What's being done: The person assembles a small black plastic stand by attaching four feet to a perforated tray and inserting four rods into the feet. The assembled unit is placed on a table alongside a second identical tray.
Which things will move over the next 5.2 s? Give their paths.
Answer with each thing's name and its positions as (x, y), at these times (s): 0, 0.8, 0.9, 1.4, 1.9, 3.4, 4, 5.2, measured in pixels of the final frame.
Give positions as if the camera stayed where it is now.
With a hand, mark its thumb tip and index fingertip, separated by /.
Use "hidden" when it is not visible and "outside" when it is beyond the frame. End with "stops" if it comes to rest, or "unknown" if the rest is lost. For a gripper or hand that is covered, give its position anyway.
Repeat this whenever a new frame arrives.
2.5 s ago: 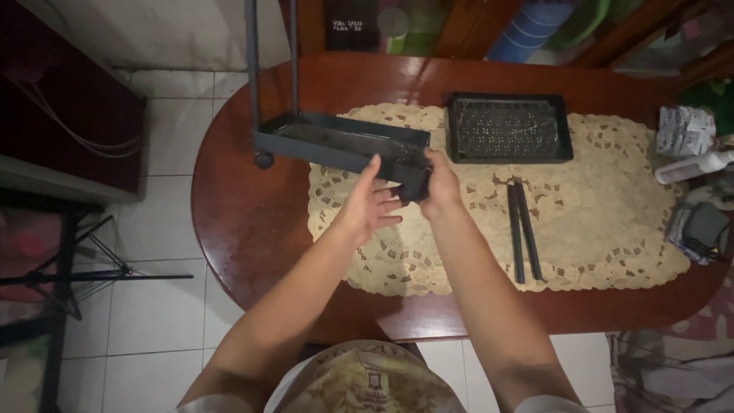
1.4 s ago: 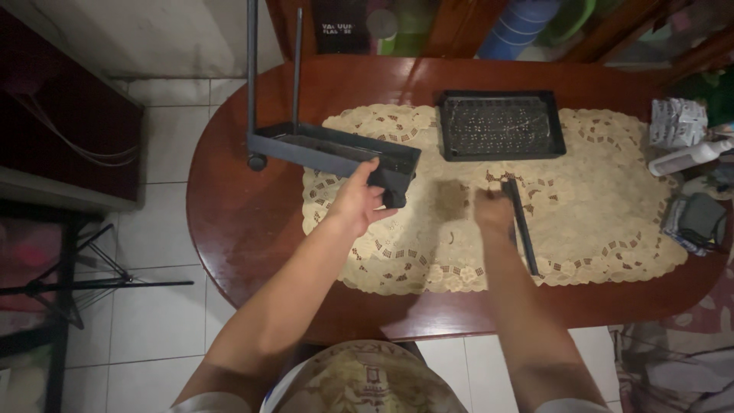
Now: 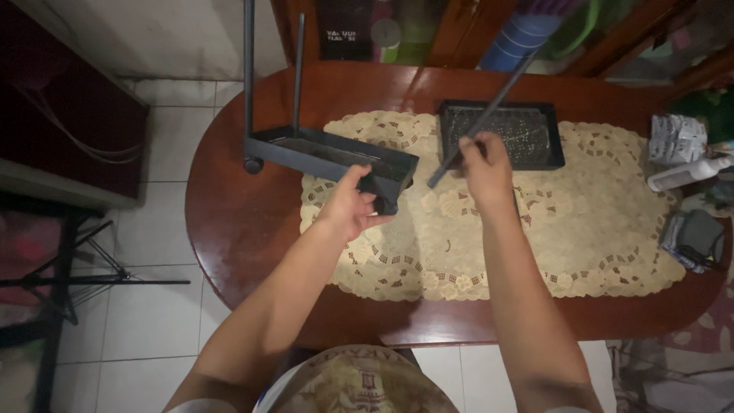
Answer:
black wheeled tray base with posts: (330, 159) (328, 158) (328, 159) (327, 158) (327, 159) (327, 158) (329, 158) (373, 163)
black plastic rod: (484, 117) (435, 101) (434, 101) (424, 100) (420, 100) (424, 111) (421, 120) (345, 79)
left hand: (366, 168)/(382, 177) (366, 168)/(382, 177) (366, 168)/(383, 180) (365, 168)/(383, 180) (365, 170)/(380, 185) (369, 170)/(385, 184) (364, 172)/(373, 186) (307, 144)/(349, 163)
right hand: (466, 140)/(469, 140) (423, 126)/(423, 125) (422, 126)/(422, 125) (414, 130)/(416, 127) (410, 133)/(413, 129) (410, 149)/(413, 144) (420, 155)/(416, 154) (427, 165)/(417, 170)

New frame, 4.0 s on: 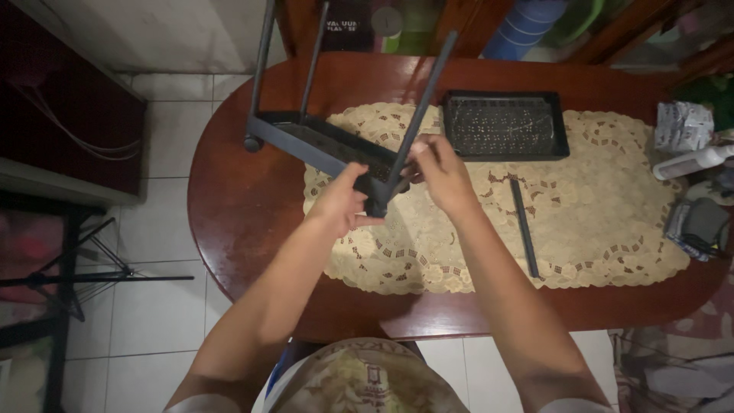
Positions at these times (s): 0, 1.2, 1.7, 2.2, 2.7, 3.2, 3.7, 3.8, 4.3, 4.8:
black wheeled tray base with posts: (328, 151) (373, 156) (377, 151) (375, 153) (370, 152) (364, 151) stops
black plastic rod: (421, 110) (343, 69) (347, 62) (339, 67) (333, 66) (322, 69) (315, 73) stops
black plastic rod: (524, 227) (524, 227) (524, 227) (524, 227) (524, 227) (523, 218) (517, 222) (515, 223) (512, 119) (465, 103)
left hand: (364, 165)/(374, 179) (305, 138)/(349, 156) (374, 181)/(380, 183) (385, 148)/(393, 163) (382, 151)/(402, 167) (374, 154)/(396, 168) (370, 155)/(394, 174) (371, 156)/(394, 173) (371, 154)/(395, 170) (372, 154)/(397, 166)
right hand: (421, 146)/(417, 146) (428, 157)/(418, 162) (428, 152)/(416, 158) (427, 151)/(409, 156) (448, 162)/(432, 171) (514, 216)/(522, 225) (518, 237)/(523, 237) (517, 237)/(523, 237) (477, 139)/(482, 137) (448, 111)/(451, 107)

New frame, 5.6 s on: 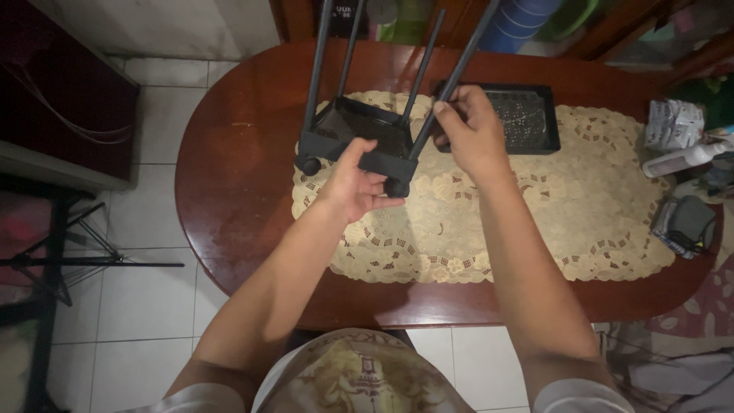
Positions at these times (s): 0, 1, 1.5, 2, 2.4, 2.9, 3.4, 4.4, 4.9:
black wheeled tray base with posts: (359, 138) (359, 139) (358, 138) (358, 139) (357, 139) (349, 143) (365, 141) (368, 126) (361, 135)
black plastic rod: (318, 62) (320, 64) (322, 62) (325, 64) (328, 60) (318, 48) (312, 35) (297, 19) (286, 42)
black plastic rod: (456, 76) (446, 77) (448, 79) (450, 84) (454, 92) (431, 106) (418, 106) (299, 105) (281, 141)
left hand: (372, 141)/(392, 157) (373, 147)/(393, 160) (371, 150)/(390, 161) (369, 150)/(388, 164) (368, 155)/(389, 169) (351, 159)/(347, 169) (329, 144)/(343, 145) (294, 124)/(296, 120) (296, 139)/(291, 141)
right hand: (439, 103)/(442, 100) (431, 115)/(435, 108) (427, 126)/(430, 118) (425, 132)/(427, 124) (424, 138)/(426, 136) (444, 149)/(438, 152) (449, 144)/(455, 147) (438, 163)/(446, 150) (423, 169)/(432, 156)

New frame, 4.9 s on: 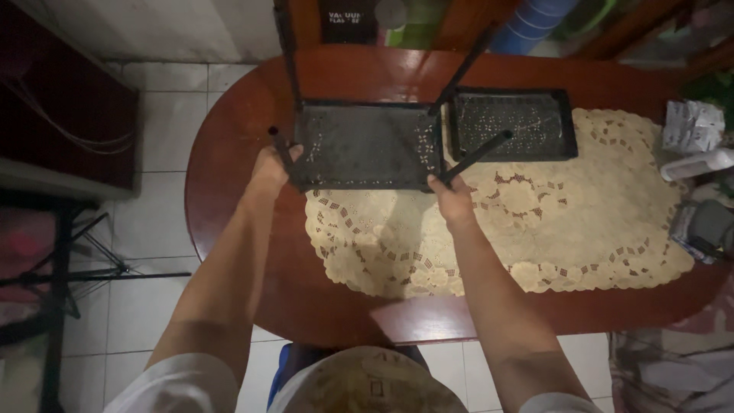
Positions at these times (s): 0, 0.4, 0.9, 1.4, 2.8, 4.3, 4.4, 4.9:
black plastic rod: (289, 55) (289, 65) (292, 71) (290, 54) stops
black perforated tray: (512, 125) (512, 125) (512, 125) (512, 125) (512, 125) (536, 146) (546, 141) (609, 115)
left hand: (300, 148)/(296, 150) (300, 154)/(289, 149) (298, 156)/(294, 149) (281, 197)/(279, 203) (473, 176)/(450, 145) (469, 130)/(459, 130) (473, 128)/(464, 129) (530, 100)/(515, 104)
right hand: (431, 177)/(440, 163) (425, 180)/(434, 165) (423, 183)/(432, 166) (427, 192)/(437, 180) (521, 169)/(529, 155) (543, 186)/(548, 181) (553, 185)/(557, 178) (705, 189)/(692, 185)

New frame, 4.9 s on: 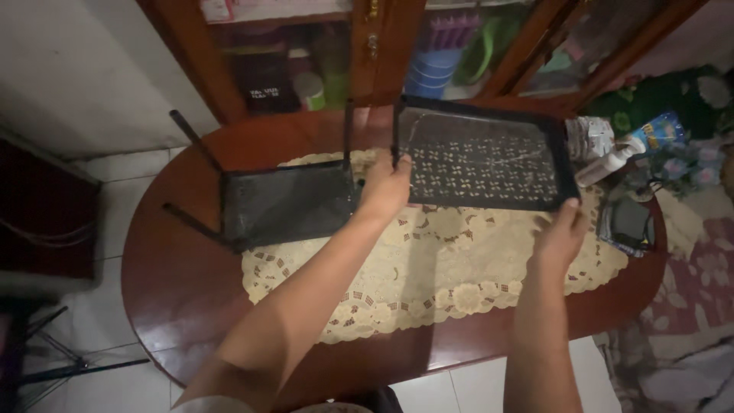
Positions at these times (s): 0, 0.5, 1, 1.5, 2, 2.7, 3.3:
black perforated tray: (482, 156) (398, 132) (289, 134) (276, 140) stops
left hand: (406, 156)/(401, 159) (298, 139)/(290, 123) (177, 156)/(184, 149) (175, 165)/(187, 161) (177, 161)/(190, 155) stops
right hand: (576, 204)/(571, 202) (516, 177)/(495, 182) (407, 155)/(403, 157) (384, 155)/(382, 157) (382, 154)/(379, 159) (379, 158)/(377, 161) (381, 158)/(371, 164)

